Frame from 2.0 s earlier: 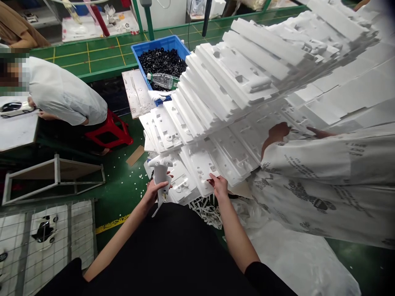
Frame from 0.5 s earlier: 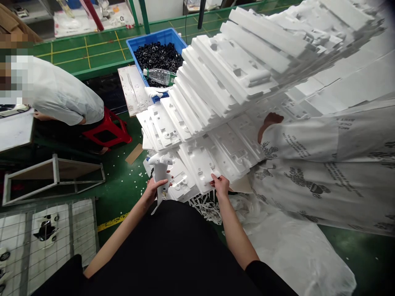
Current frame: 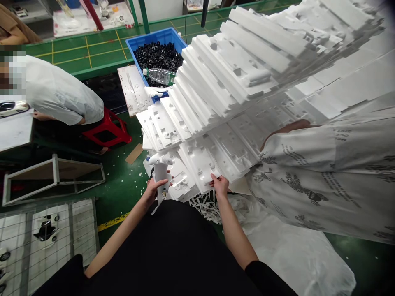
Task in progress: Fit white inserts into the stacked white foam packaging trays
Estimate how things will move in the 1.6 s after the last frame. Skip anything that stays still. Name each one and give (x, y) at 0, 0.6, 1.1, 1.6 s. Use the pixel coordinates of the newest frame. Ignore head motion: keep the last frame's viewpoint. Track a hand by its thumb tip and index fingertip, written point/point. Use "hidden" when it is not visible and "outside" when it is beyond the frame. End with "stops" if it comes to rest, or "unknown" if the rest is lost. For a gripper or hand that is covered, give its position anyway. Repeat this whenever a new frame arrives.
right hand: (211, 174)/(213, 180) (211, 174)/(213, 181) (210, 174)/(213, 180) (207, 164)/(214, 159)

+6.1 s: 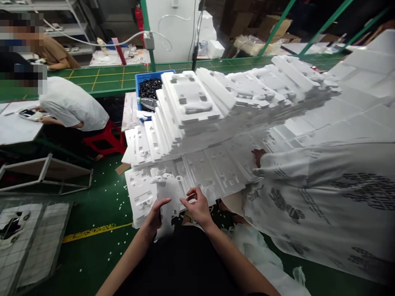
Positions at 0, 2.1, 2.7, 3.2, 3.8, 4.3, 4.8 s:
stack of white inserts: (168, 200) (199, 185) (201, 187) (199, 192) (199, 198) (196, 199) (175, 191)
left hand: (169, 204)/(170, 201) (203, 185)/(200, 186) (210, 192)/(207, 186) (206, 188)/(202, 185) (197, 200)/(201, 194) (195, 201)/(198, 192) (175, 186)/(180, 183)
right hand: (181, 197)/(188, 196) (216, 175)/(215, 167) (200, 184)/(198, 172) (203, 187)/(197, 176) (206, 189)/(203, 190) (203, 188)/(198, 187) (221, 180)/(218, 183)

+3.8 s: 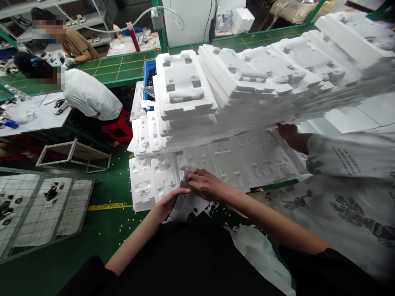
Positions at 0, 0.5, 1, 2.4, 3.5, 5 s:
stack of white inserts: (184, 196) (181, 196) (163, 184) (160, 189) stops
thin white insert sheet: hidden hidden (200, 195) (200, 175) stops
left hand: (178, 198)/(186, 192) (176, 198)/(182, 190) (162, 180)/(170, 177) (160, 180)/(165, 177) stops
right hand: (194, 187)/(192, 188) (191, 186)/(187, 183) (211, 180)/(208, 182) (204, 169)/(207, 171) stops

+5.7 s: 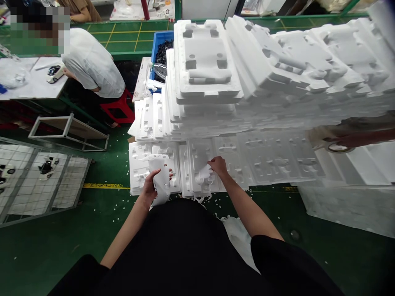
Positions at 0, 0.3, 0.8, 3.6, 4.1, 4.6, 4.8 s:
stack of white inserts: (160, 178) (161, 178) (160, 178) (253, 200) (249, 194) (243, 193) (241, 193)
thin white insert sheet: (203, 169) (203, 167) (202, 166) (208, 162) stops
left hand: (161, 169)/(167, 167) (161, 170)/(167, 167) (161, 170)/(167, 167) (254, 197)/(244, 183) (258, 183)/(250, 181) (254, 183)/(243, 180) (251, 184)/(241, 180)
right hand: (208, 163)/(210, 165) (208, 162)/(211, 159) (202, 174)/(199, 175) (374, 119)/(359, 112) (251, 187)/(249, 185) (246, 185)/(246, 182) (247, 185)/(245, 182)

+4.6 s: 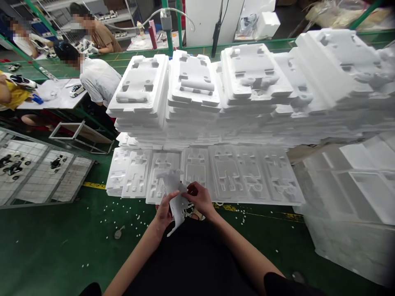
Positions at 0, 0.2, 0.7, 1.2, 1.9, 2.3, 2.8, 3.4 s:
stack of white inserts: (175, 200) (174, 199) (168, 200) (156, 201) stops
thin white insert sheet: hidden hidden (179, 196) (195, 175) stops
left hand: (180, 190)/(180, 187) (179, 191)/(178, 187) (172, 189)/(172, 186) (158, 189)/(161, 185) stops
right hand: (182, 193)/(187, 191) (183, 193)/(187, 191) (187, 192)/(187, 189) (196, 168)/(199, 170) (200, 169)/(203, 171) stops

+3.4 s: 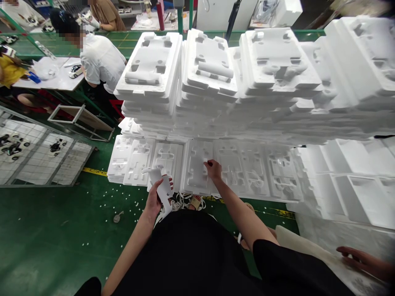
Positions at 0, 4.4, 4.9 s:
thin white insert sheet: hidden (169, 192) (136, 164)
right hand: (204, 162)/(205, 164) (175, 185)/(174, 188) (139, 156)/(142, 158)

